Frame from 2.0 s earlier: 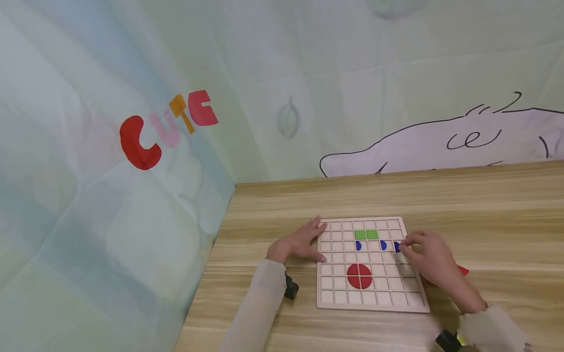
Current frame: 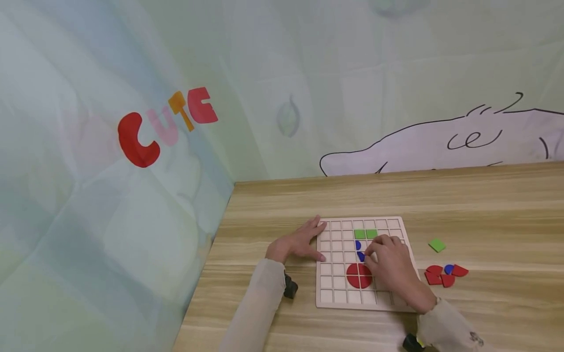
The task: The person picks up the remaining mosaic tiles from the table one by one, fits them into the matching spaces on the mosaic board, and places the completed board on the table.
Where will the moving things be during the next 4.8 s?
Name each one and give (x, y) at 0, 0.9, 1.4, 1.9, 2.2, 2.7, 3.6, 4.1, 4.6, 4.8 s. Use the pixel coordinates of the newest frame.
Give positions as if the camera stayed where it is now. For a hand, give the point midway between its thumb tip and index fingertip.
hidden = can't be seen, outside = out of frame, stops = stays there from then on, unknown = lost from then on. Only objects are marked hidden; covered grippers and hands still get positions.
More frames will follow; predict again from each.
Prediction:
red quarter-circle tile: (434, 270) (434, 270) (434, 270) (434, 270) (433, 268) (434, 268) (429, 262) (413, 255) (395, 257) (389, 259)
right hand: (355, 256) (355, 256) (378, 256) (417, 262) (420, 268) (422, 270) (419, 265) (402, 258) (385, 258) (380, 260)

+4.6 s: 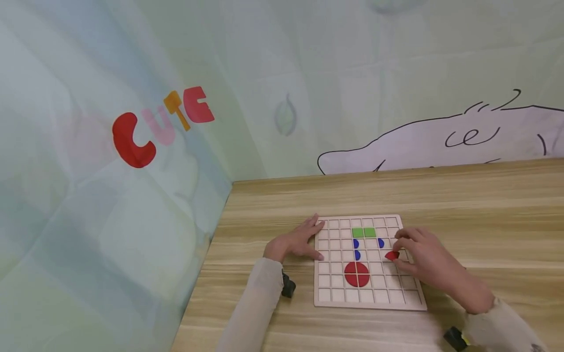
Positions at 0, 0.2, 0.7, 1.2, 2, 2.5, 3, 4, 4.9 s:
red quarter-circle tile: (392, 255) (387, 257) (376, 265) stops
right hand: (382, 257) (377, 259) (364, 267) (363, 268) (366, 267) (369, 269) (396, 257) (412, 277) (412, 274)

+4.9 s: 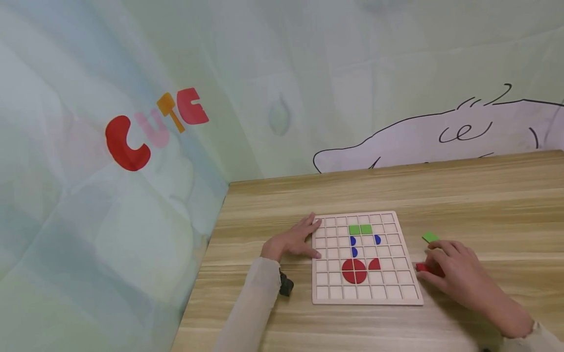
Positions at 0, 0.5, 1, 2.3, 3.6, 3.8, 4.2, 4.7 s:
red quarter-circle tile: (422, 267) (401, 260) (388, 262) stops
red quarter-circle tile: hidden hidden hidden hidden (440, 272) (440, 271) (433, 267) (411, 261)
right hand: (409, 270) (387, 263) (376, 265) (391, 254) (424, 269) (424, 272) (419, 267) (396, 262)

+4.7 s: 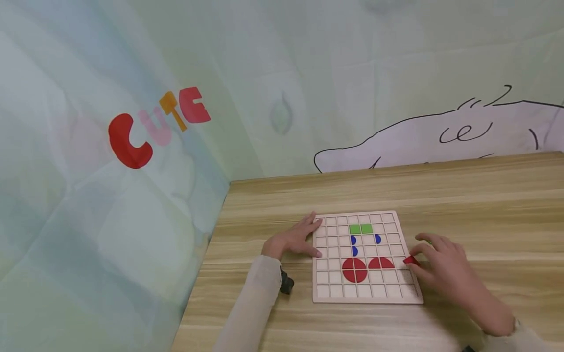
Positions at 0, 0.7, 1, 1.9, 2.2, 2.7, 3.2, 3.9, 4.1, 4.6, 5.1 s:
red quarter-circle tile: (411, 260) (378, 273) stops
right hand: (396, 262) (367, 271) (364, 276) (365, 275) (365, 275) (383, 266) (426, 260) (436, 266) stops

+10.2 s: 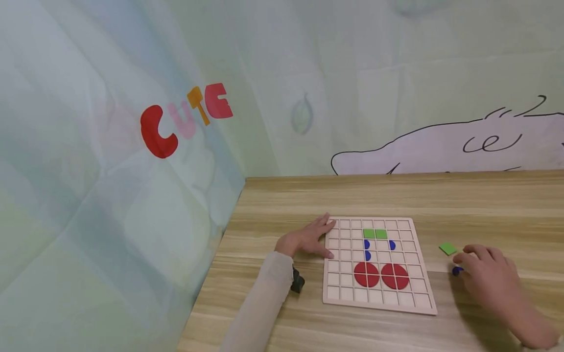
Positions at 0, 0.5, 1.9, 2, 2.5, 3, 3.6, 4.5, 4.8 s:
blue semicircle tile: (457, 270) (455, 270) (412, 252) (408, 252) (395, 255) stops
right hand: (442, 266) (441, 271) (400, 249) (396, 249) (387, 253) (386, 254) (387, 255) (429, 247) (431, 247)

